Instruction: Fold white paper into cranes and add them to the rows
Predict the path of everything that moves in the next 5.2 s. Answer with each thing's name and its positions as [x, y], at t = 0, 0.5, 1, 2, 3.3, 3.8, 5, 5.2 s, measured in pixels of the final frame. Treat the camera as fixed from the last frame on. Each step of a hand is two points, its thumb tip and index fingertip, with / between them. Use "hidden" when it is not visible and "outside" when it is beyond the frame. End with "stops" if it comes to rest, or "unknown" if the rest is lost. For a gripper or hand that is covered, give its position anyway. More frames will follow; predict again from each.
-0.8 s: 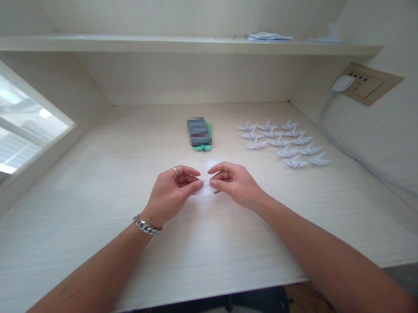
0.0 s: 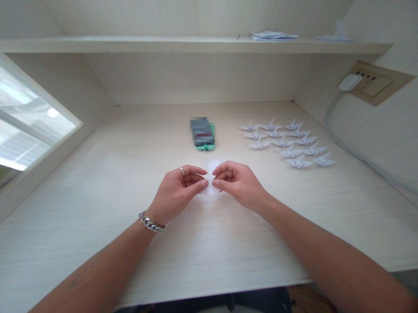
left hand: [209, 182]/[206, 175] [211, 186]/[206, 180] [209, 184]/[204, 178] [210, 190]/[208, 185] [209, 185]/[207, 190] [210, 184]/[208, 191] [206, 177]/[207, 187] [205, 182]/[208, 173]
right hand: [212, 184]/[213, 176] [212, 188]/[211, 182] [218, 186]/[213, 178] [214, 189]/[215, 180] [218, 184]/[217, 173] [214, 182]/[215, 173] [213, 173]/[216, 162] [212, 179]/[213, 162]

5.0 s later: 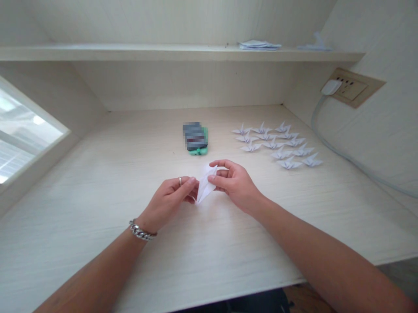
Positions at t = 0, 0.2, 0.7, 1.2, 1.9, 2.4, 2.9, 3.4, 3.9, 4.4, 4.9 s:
left hand: [200, 183]/[201, 192] [199, 187]/[201, 178] [201, 189]/[201, 189] [202, 188]/[202, 189] [203, 190]/[202, 188] [199, 189]/[200, 190] [202, 190]/[198, 185] [202, 187]/[196, 181] stops
right hand: [206, 178]/[210, 166] [205, 184]/[207, 167] [205, 182]/[203, 175] [204, 187]/[205, 189] [203, 190]/[203, 188] [203, 191]/[203, 188] [204, 188]/[201, 188] [206, 186]/[200, 186] [205, 186]/[200, 188] [202, 186]/[201, 189] [201, 186]/[202, 191]

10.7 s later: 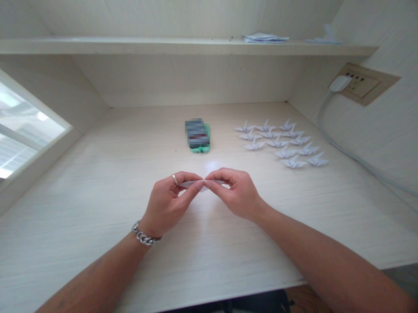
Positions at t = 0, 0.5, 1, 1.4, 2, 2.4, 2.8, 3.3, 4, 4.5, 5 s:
left hand: [203, 184]/[202, 183] [201, 186]/[202, 183] [201, 184]/[201, 183] [200, 186]/[200, 184] [197, 185]/[198, 183] [197, 185]/[198, 184] [197, 185]/[198, 183] [199, 185]/[198, 185] [201, 188]/[203, 189] [198, 185]/[199, 187] [203, 189]/[205, 191]
right hand: [206, 183]/[204, 184] [206, 184]/[203, 184] [205, 185]/[203, 182] [205, 185]/[202, 184] [206, 185]/[204, 183] [206, 185]/[206, 183] [205, 186]/[206, 183] [206, 184]/[205, 185] [210, 189]/[206, 193] [211, 185]/[207, 186] [208, 188]/[206, 192]

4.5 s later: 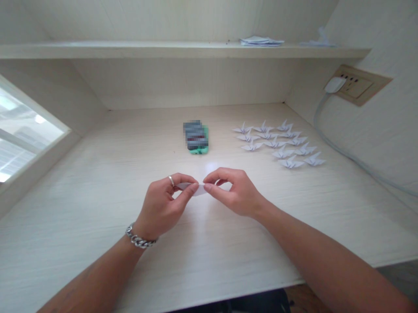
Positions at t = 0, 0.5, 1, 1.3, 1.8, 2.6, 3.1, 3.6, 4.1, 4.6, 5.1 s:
left hand: [196, 186]/[198, 188] [201, 190]/[204, 192] [195, 192]/[196, 198] [189, 176]/[190, 177] [200, 182]/[200, 183] [203, 186]/[202, 178] [201, 183]/[199, 179] [204, 187]/[203, 184] [203, 187]/[202, 187] [203, 186]/[201, 186] [200, 187]/[201, 183]
right hand: [209, 186]/[205, 187] [207, 189]/[204, 193] [209, 191]/[207, 196] [209, 179]/[209, 184] [203, 184]/[204, 187] [205, 181]/[204, 179] [205, 182]/[202, 178] [202, 188]/[204, 185] [202, 188]/[202, 185] [203, 188]/[203, 184] [206, 187]/[203, 181]

